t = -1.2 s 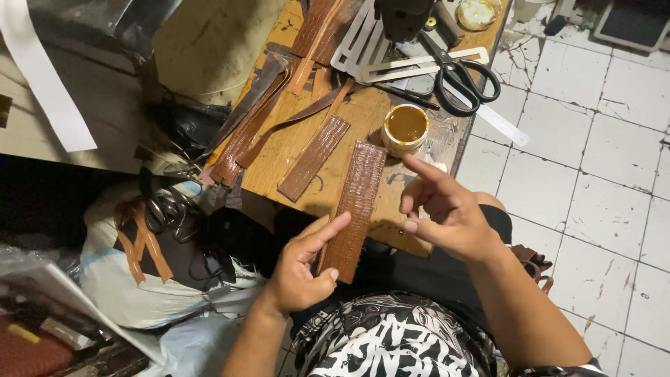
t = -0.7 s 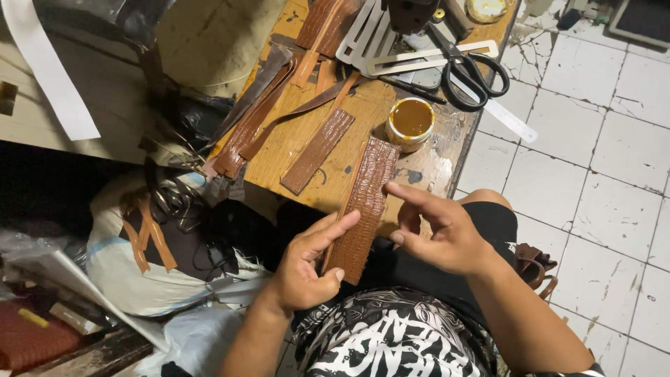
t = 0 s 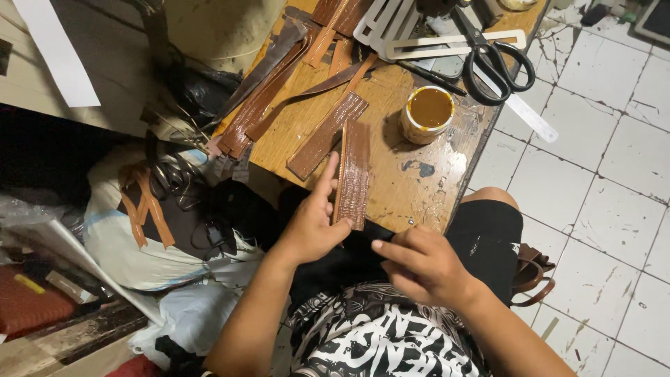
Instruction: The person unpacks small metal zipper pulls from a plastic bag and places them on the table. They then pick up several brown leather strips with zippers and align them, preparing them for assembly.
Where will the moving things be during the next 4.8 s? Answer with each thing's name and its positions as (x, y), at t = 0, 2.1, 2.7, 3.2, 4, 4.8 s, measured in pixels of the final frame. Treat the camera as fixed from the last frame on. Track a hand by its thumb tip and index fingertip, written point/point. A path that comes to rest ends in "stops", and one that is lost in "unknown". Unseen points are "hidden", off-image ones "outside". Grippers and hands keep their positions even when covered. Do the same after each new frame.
brown leather strip with zipper edge: (353, 175) (365, 162) stops
brown leather strip with zipper edge: (326, 137) (238, 128) (289, 222) (313, 232) (302, 195) (365, 184)
left hand: (353, 220)/(335, 156) (212, 158)/(194, 154) (276, 193)/(269, 182) (318, 228)/(310, 174) (302, 190)/(269, 143) (326, 193)/(322, 167)

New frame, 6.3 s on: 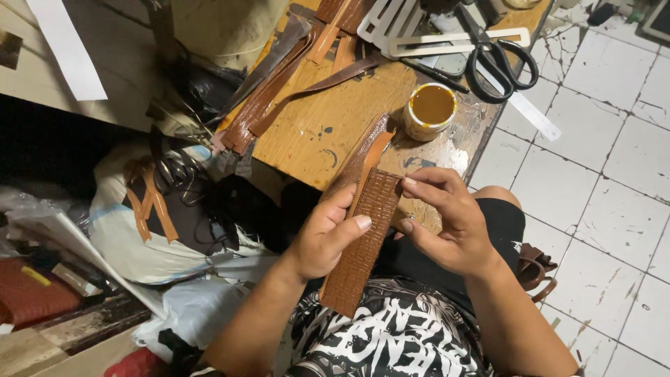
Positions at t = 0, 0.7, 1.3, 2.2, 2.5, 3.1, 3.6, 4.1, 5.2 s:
brown leather strip with zipper edge: (362, 243) (360, 237) (355, 229) (334, 197) (329, 184) (348, 165) (364, 180) (362, 179) (268, 148)
left hand: (371, 226)/(387, 188) (369, 221)/(383, 180) (363, 198)/(379, 172) (332, 167)/(343, 157) (337, 208)/(330, 163) (331, 183)/(338, 157) (353, 195)/(361, 165) (349, 190)/(361, 165) (263, 133)/(256, 82)
right hand: (404, 219)/(408, 178) (395, 238)/(389, 212) (386, 264)/(369, 252) (419, 192)/(434, 160) (415, 144)/(440, 108) (396, 217)/(401, 170) (376, 251)/(364, 222) (374, 266)/(358, 252) (421, 206)/(428, 186)

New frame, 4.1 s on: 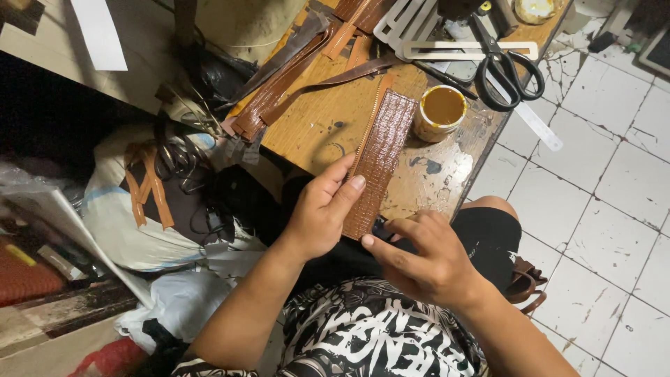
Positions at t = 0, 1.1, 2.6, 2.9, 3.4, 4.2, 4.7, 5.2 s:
brown leather strip with zipper edge: (378, 165) (288, 129) (340, 106) stops
wide brown leather panel with center zipper: (362, 10) (362, 10) (362, 10) outside hidden (340, 181) (326, 188) (330, 193)
left hand: (361, 178)/(373, 156) (280, 118)/(277, 67) (368, 15)/outside (384, 13)/outside outside (345, 185)/(339, 159) (336, 190)/(329, 172) (344, 188)/(336, 170)
right hand: (380, 255)/(366, 239) (426, 204)/(434, 185) (425, 200)/(433, 186) (427, 199)/(436, 184) (427, 201)/(436, 185) (433, 161)/(470, 111) (421, 149)/(449, 110) (430, 155)/(454, 129)

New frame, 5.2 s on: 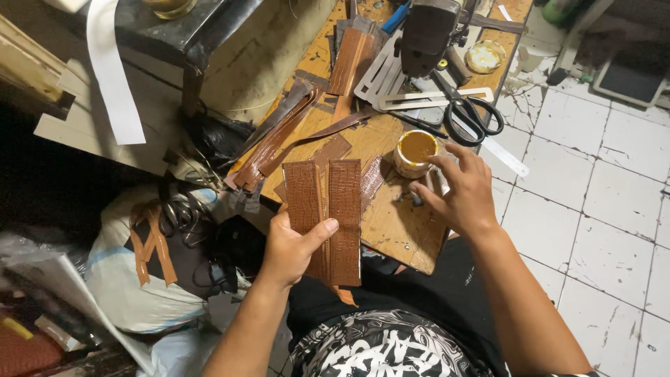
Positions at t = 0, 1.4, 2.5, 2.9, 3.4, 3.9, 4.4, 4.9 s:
wide brown leather panel with center zipper: (323, 222) (353, 242) (353, 225) (354, 216) (354, 209) (351, 205) (354, 221) (361, 241)
left hand: (338, 221)/(329, 206) (361, 249)/(359, 235) (358, 229)/(361, 211) (360, 217)/(361, 195) (363, 208)/(361, 186) (358, 204)/(355, 182) (361, 222)/(359, 199) (371, 247)/(368, 230)
right hand: (413, 186)/(430, 162) (402, 249)/(400, 204) (395, 274)/(384, 253) (392, 279)/(379, 269) (392, 287)/(377, 276) (391, 294)/(377, 284) (399, 254)/(389, 243) (415, 213)/(414, 190)

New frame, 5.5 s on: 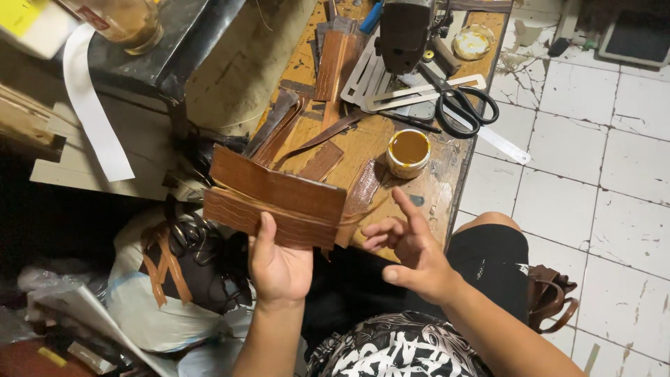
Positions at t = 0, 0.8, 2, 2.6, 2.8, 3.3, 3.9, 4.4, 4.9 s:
wide brown leather panel with center zipper: (275, 201) (355, 252) (309, 255) (316, 255) (327, 259) (331, 264) (329, 259) (332, 246) (334, 234)
left hand: (262, 206)/(271, 185) (231, 291)/(315, 269) (315, 257)/(316, 240) (327, 256)/(324, 239) (334, 261)/(332, 243) (339, 270)/(337, 248) (338, 262)/(335, 243) (342, 249)/(339, 226) (339, 234)/(338, 211)
right hand: (388, 277)/(399, 189) (400, 210)/(433, 138) (397, 182)/(410, 147) (406, 206)/(418, 187) (388, 255)/(380, 200) (381, 254)/(369, 207) (376, 271)/(361, 239) (380, 278)/(364, 258) (380, 285)/(364, 267)

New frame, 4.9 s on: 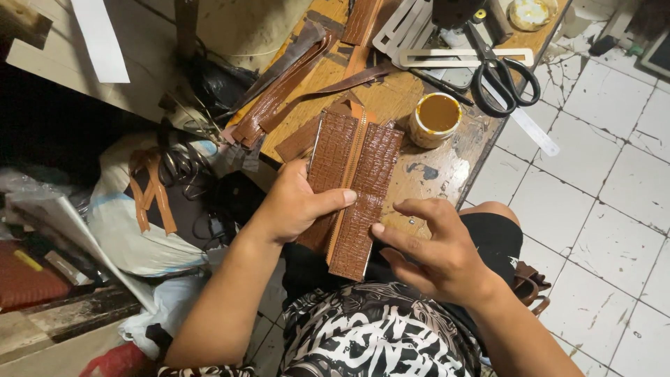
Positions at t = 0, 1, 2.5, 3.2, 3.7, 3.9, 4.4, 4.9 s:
wide brown leather panel with center zipper: (349, 193) (349, 189) (342, 180) (352, 206) (344, 216) (303, 170) (348, 148) (346, 153)
left hand: (354, 194)/(358, 169) (360, 189)/(358, 164) (350, 184)/(353, 166) (361, 213)/(361, 184) (350, 221)/(351, 196) (315, 175)/(308, 156) (343, 152)/(347, 136) (351, 107)/(339, 77)
right hand: (388, 253)/(377, 233) (382, 265)/(378, 218) (373, 270)/(363, 258) (399, 230)/(390, 215) (424, 191)/(434, 161) (439, 191)/(455, 162) (434, 193)/(449, 172) (431, 193)/(445, 174)

